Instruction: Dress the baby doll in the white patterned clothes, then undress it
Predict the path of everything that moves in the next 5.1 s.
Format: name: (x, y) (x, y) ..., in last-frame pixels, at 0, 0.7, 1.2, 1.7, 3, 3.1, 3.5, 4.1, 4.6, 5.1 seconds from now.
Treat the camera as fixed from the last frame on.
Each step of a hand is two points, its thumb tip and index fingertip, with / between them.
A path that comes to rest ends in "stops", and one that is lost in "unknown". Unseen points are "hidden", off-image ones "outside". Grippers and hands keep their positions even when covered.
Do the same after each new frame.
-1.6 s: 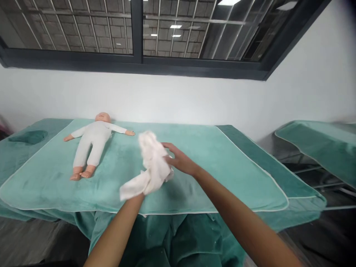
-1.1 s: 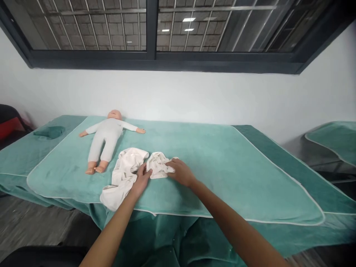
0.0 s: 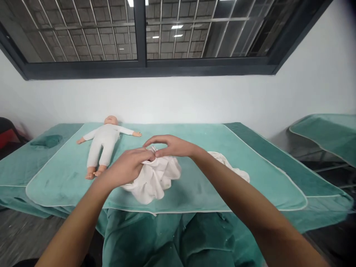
white patterned baby shirt: (153, 178) (155, 156) (158, 163) (164, 163) (157, 161) (156, 161) (156, 162) (154, 155) stops
left hand: (139, 163)/(151, 164) (135, 147)/(142, 144) (134, 157)/(135, 154) (120, 150)/(123, 143) (147, 144)/(146, 138) (149, 142)/(145, 138) (150, 140)/(144, 137) (147, 154)/(149, 150) (134, 165)/(137, 162) (129, 169)/(133, 167)
right hand: (156, 156)/(147, 146) (170, 147)/(171, 143) (180, 145)/(179, 145) (197, 147)/(191, 147) (164, 144)/(162, 140) (163, 143)/(162, 139) (160, 140)/(163, 135) (161, 152)/(156, 147) (182, 165)/(176, 163) (196, 153)/(192, 151)

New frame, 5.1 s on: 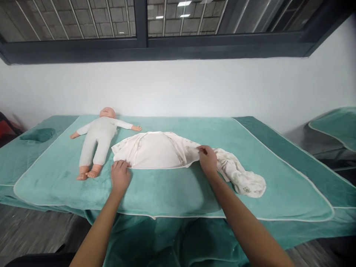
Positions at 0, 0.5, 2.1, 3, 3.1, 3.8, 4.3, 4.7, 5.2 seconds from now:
baby doll: (102, 132) (102, 132) (102, 132) (109, 132) (119, 132) (161, 147) (159, 148) (161, 148) (161, 143)
white patterned baby shirt: (156, 151) (157, 153) (159, 159) (171, 163) (171, 163) (171, 163) (171, 163) (141, 163) (149, 155)
left hand: (125, 169)/(130, 168) (125, 168)/(130, 169) (113, 153)/(114, 147) (100, 139)/(103, 137) (110, 140)/(112, 137) (157, 156)/(153, 152) (151, 154)/(153, 152) (130, 140)/(130, 142) (154, 127)/(153, 131)
right hand: (201, 153)/(197, 150) (203, 141)/(204, 139) (157, 138)/(157, 133) unknown

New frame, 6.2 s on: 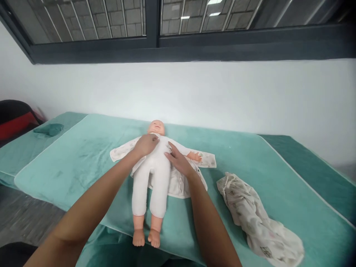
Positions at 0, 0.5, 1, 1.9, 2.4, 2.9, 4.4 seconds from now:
baby doll: (155, 157) (155, 157) (157, 161) (150, 153) (150, 149) (149, 158) (149, 158)
white patterned baby shirt: (172, 172) (150, 159) (173, 169) (173, 171) (175, 166) (153, 156) (145, 157)
left hand: (158, 140)/(158, 144) (145, 152)/(149, 148) (167, 145)/(166, 144) (172, 146)/(177, 145) (177, 149)/(180, 144) unknown
right hand: (165, 153)/(167, 142) (181, 147)/(180, 144) (196, 149)/(199, 145) (190, 150)/(189, 154) (185, 147)/(181, 140) (162, 164)/(157, 163) (148, 173)/(152, 166)

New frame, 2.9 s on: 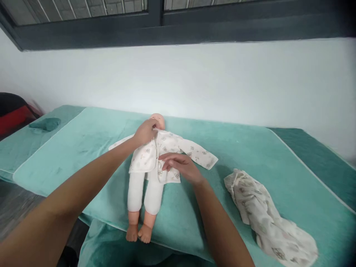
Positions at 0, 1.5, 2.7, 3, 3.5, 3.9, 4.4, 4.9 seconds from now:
white patterned baby shirt: (158, 154) (148, 154) (155, 153) (155, 153) (153, 153) (156, 152) (152, 155) (150, 153)
right hand: (168, 163)/(162, 161) (152, 171)/(156, 164) (215, 148)/(218, 144) (210, 148)/(212, 143) (177, 183)/(176, 187) (188, 174)/(193, 170) (179, 159)/(179, 159) (153, 127)/(154, 131)

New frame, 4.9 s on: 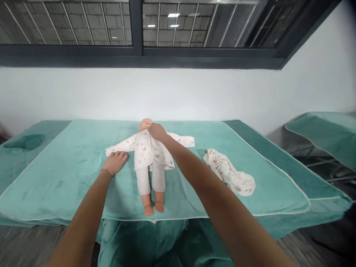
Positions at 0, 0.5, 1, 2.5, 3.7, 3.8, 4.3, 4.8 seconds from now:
white patterned baby pants: (230, 174) (230, 174) (230, 174) (230, 174) (230, 174) (230, 174) (230, 173) (196, 170)
left hand: (123, 159)/(126, 157) (121, 158)/(124, 156) (121, 158)/(123, 157) (141, 148)/(137, 146) (134, 166)/(136, 165) (135, 168)/(137, 167) (154, 199)/(152, 186) (157, 186)/(161, 179)
right hand: (148, 129)/(150, 132) (160, 154)/(160, 151) (161, 159)/(159, 162) (165, 151)/(163, 144) (190, 197)/(188, 189) (202, 190)/(201, 181) (210, 174)/(209, 173) (194, 155)/(191, 150)

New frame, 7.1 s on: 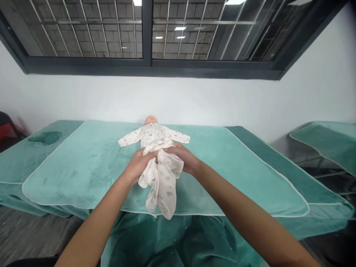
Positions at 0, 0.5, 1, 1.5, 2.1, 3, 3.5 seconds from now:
white patterned baby pants: (161, 177) (167, 183) (165, 181) (161, 188) (163, 178) (161, 157) (164, 155)
left hand: (160, 154)/(159, 152) (165, 171)/(167, 165) (164, 177)/(166, 171) (159, 174)/(161, 172) (168, 173)/(170, 163) (159, 147)/(162, 144) (158, 143)/(156, 144)
right hand: (162, 152)/(159, 153) (166, 144)/(160, 148) (170, 158)/(162, 162) (169, 172)/(166, 171) (174, 158)/(172, 161) (171, 145)/(169, 145) (159, 145)/(159, 145)

